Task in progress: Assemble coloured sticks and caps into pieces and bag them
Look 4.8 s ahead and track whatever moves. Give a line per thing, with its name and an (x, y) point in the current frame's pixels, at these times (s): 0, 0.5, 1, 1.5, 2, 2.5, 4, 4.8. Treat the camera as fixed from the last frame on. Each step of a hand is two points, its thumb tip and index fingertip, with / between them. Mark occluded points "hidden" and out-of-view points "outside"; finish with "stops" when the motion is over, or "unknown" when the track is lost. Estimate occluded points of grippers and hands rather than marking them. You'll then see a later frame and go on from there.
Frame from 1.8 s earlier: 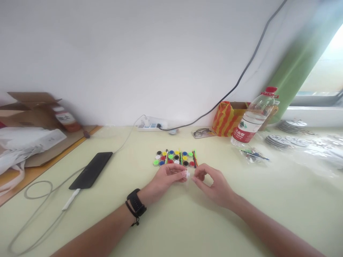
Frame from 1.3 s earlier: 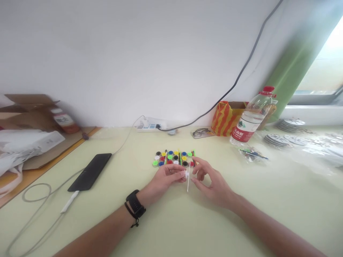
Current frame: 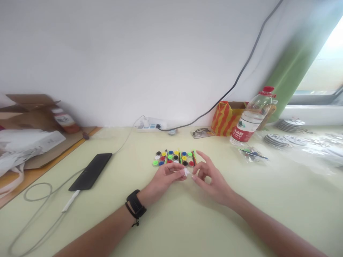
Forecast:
white stick-and-cap piece: (187, 173) (186, 172) (186, 172) (187, 174) (191, 178) (212, 151) (215, 154) (215, 154)
left hand: (186, 172)/(186, 170) (185, 170)/(185, 168) (185, 171)/(186, 169) (187, 173)/(187, 170) (189, 176)/(190, 176) (186, 170)/(183, 184) (194, 192)/(194, 196) (194, 193)/(194, 195)
right hand: (194, 178)/(198, 153) (194, 175)/(198, 181) (193, 179)/(192, 160) (192, 177)/(195, 177) (194, 183)/(186, 175) (213, 157)/(208, 150) (200, 171)/(196, 172) (200, 168)/(200, 169)

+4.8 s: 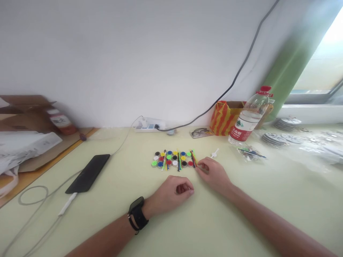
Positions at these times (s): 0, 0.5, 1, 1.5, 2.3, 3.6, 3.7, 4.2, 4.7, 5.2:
red stick: (195, 161) (196, 162) (201, 159) (199, 160) (185, 176) (188, 177) (188, 177) (186, 174) stops
red cap: (190, 163) (190, 163) (190, 163) (190, 163) (182, 176) (186, 172) stops
left hand: (193, 193)/(193, 195) (193, 193)/(193, 196) (191, 183)/(190, 188) (179, 163)/(183, 166) (191, 182)/(186, 177) (187, 176)/(184, 173) stops
right hand: (199, 168)/(199, 169) (201, 167)/(202, 170) (211, 158)/(206, 158) (209, 161)/(203, 162) (195, 173)/(194, 171) (197, 170)/(193, 165) (196, 173)/(190, 165) (198, 170)/(211, 189) (191, 179)/(189, 171) (195, 173)/(208, 186)

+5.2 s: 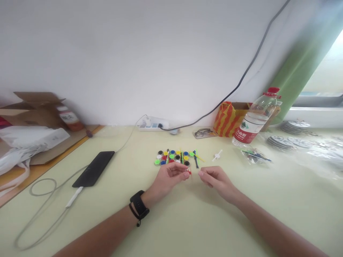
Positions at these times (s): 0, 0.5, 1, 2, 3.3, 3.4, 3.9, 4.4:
right hand: (199, 173)/(211, 186) (195, 177)/(194, 172) (205, 171)/(212, 192) (198, 176)/(203, 189) (194, 177)/(195, 175) (194, 178)/(192, 172) (195, 177)/(192, 168) (195, 177)/(194, 175)

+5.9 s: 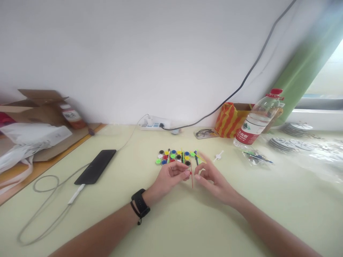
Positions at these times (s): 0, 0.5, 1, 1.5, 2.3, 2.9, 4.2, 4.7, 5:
red stick: (192, 175) (192, 176) (195, 177) (217, 158) hidden hidden hidden (219, 161) (220, 160)
red cap: (190, 173) (191, 175) (193, 176) (219, 162) hidden hidden hidden (219, 162) (219, 161)
black cap: (188, 163) (188, 163) (188, 163) (188, 163) (190, 165) (192, 182) (193, 184) stops
left hand: (191, 174)/(189, 171) (191, 175)/(190, 171) (193, 177)/(191, 174) (193, 177)/(190, 178) (193, 189)/(198, 172) (193, 190)/(200, 183) (194, 188)/(197, 185) stops
right hand: (198, 175)/(197, 177) (194, 180)/(192, 184) (194, 177)/(196, 184) (220, 160)/(226, 163) (208, 163)/(216, 175) (209, 163)/(206, 164) (216, 160)/(212, 151) (221, 163)/(213, 159) (204, 173)/(198, 172)

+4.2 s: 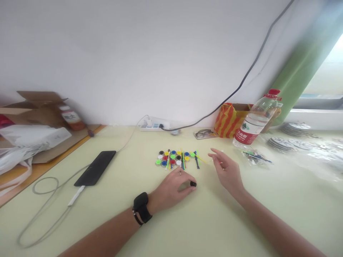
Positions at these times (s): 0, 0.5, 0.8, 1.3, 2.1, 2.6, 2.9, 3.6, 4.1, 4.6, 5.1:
black cap: (193, 184) (192, 184) (191, 185) (192, 185) (187, 173) (187, 172) (187, 170) (187, 170) (183, 172) (187, 172) (189, 174)
black stick: (197, 160) (197, 160) (197, 160) (198, 165) (200, 171) (198, 180) (198, 180) (197, 178) (196, 178) (197, 173) (187, 177)
blue stick: (196, 159) (196, 159) (196, 159) (198, 162) (200, 167) (200, 162) stops
left hand: (195, 188)/(197, 185) (194, 189)/(197, 185) (193, 191)/(196, 187) (194, 191)/(195, 187) (190, 177)/(191, 172) (191, 177)/(191, 171) (190, 174)/(190, 168) (190, 175)/(189, 169) (189, 175)/(186, 171) (193, 181)/(190, 171) (194, 179)/(195, 174)
right hand: (216, 160)/(211, 151) (221, 163)/(213, 159) (204, 173)/(198, 172) (204, 173)/(195, 168) (204, 170)/(200, 171) (201, 176)/(196, 176) (201, 178)/(195, 183) (203, 178)/(196, 179) (201, 177)/(199, 181) (199, 175)/(198, 176) (198, 177)/(191, 174)

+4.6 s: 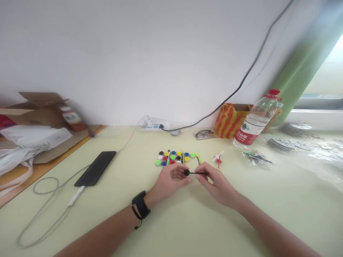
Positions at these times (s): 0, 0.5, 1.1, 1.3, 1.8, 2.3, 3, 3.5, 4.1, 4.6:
black stick: (196, 173) (186, 177) (185, 179) (185, 180) (186, 180) (192, 178) (191, 174) (191, 179) (192, 173) (192, 173)
left hand: (193, 181)/(190, 172) (194, 180)/(194, 174) (192, 180)/(192, 176) (192, 182)/(191, 179) (193, 182)/(192, 181) (190, 177)/(190, 171) (189, 173)/(188, 170) (192, 179)/(191, 172) (190, 173)/(189, 169) (190, 174)/(190, 171)
right hand: (198, 175)/(197, 177) (197, 178)/(190, 174) (197, 179)/(192, 174) (197, 180)/(191, 175) (198, 181)/(191, 176) (202, 173)/(197, 165) (202, 172)/(210, 184) (196, 178)/(193, 173) (202, 173)/(211, 191) (196, 178)/(193, 172)

